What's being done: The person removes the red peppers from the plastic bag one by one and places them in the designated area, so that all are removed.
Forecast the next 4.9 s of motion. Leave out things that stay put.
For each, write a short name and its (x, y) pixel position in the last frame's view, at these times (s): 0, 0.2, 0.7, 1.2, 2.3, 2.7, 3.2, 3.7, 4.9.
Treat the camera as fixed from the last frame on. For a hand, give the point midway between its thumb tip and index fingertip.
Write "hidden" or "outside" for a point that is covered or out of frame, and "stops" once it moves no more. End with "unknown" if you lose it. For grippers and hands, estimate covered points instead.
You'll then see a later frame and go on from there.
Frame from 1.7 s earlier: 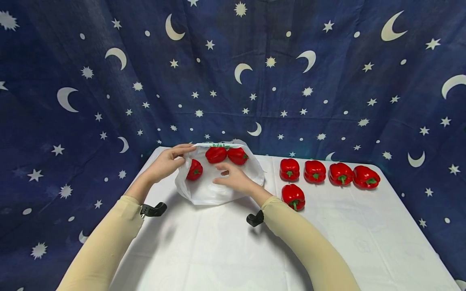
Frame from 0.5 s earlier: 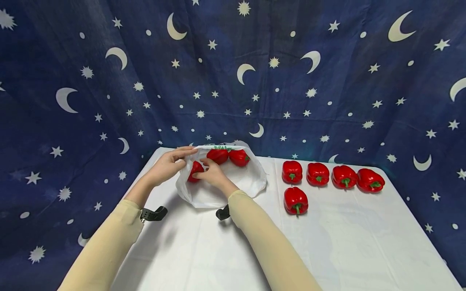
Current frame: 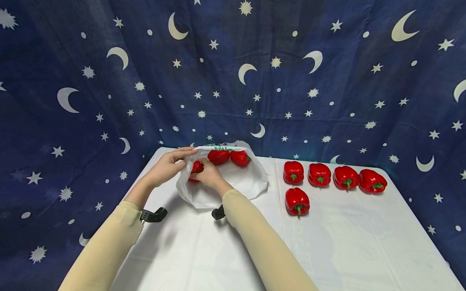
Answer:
red bell pepper: (197, 171) (198, 171) (211, 177) (222, 181) (222, 183) (224, 181) (233, 179) (263, 177) (325, 190)
right hand: (194, 168) (197, 169) (214, 174) (224, 176) (220, 179) (221, 177) (233, 176) (263, 173) (328, 187)

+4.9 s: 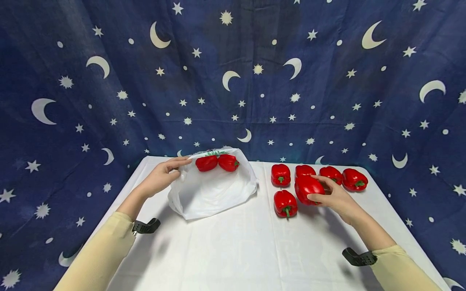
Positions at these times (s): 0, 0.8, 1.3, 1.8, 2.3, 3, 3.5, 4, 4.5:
red bell pepper: (309, 190) (317, 204) stops
left hand: (187, 167) (187, 167) (187, 167) (187, 168) (187, 166) (188, 159) (187, 157) (187, 156) (190, 152)
right hand: (313, 187) (322, 199) (323, 200) (321, 201) (321, 201) (324, 178) (275, 177) (240, 179) (225, 170)

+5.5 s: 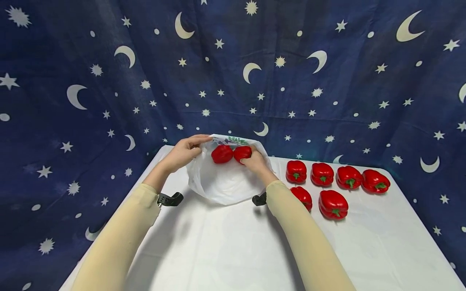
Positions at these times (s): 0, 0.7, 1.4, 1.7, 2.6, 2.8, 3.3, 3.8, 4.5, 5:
red bell pepper: (243, 154) (242, 158) (239, 174) (239, 175) (236, 176) (237, 177) (237, 177) (236, 177) (243, 174) (279, 173)
left hand: (207, 144) (209, 146) (210, 148) (209, 149) (208, 150) stops
right hand: (246, 152) (247, 155) (240, 169) (239, 171) (238, 170) (238, 170) (235, 171) (235, 172) (244, 168) (281, 168)

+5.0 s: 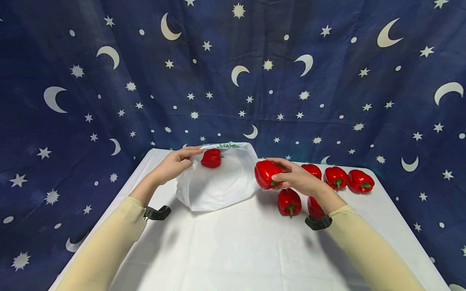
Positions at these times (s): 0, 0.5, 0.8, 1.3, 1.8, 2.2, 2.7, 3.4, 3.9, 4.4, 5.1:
red bell pepper: (269, 175) (308, 175) (331, 179) (349, 191) (353, 200) (352, 204) stops
right hand: (271, 170) (312, 171) (336, 174) (355, 185) (359, 194) (358, 198) (357, 199) (356, 199) (356, 199) (362, 196) (336, 175)

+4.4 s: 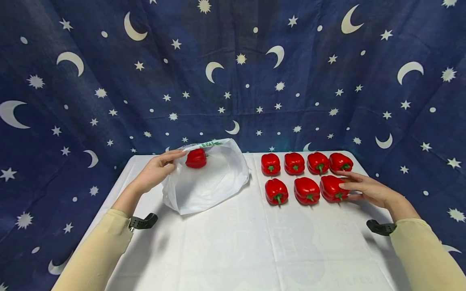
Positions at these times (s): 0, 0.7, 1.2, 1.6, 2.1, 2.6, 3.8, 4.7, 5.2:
red bell pepper: (196, 158) (196, 158) (196, 158) (196, 158) (196, 158) (196, 158) (195, 158) (206, 171) (210, 176)
right hand: (342, 180) (315, 162) (251, 170) (223, 171) (213, 165) (208, 160) (199, 156) (209, 167) (212, 174)

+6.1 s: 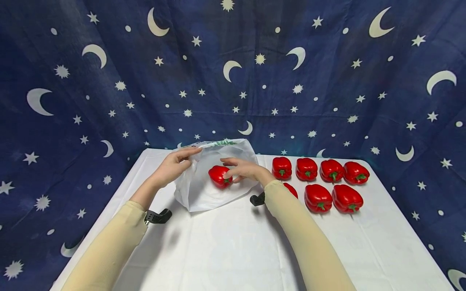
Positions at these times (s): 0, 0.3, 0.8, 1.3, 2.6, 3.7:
red bell pepper: (221, 176) (220, 176) (220, 176) (223, 177) (358, 176) (375, 197)
right hand: (223, 169) (221, 170) (218, 173) (222, 173) (365, 171) (381, 191)

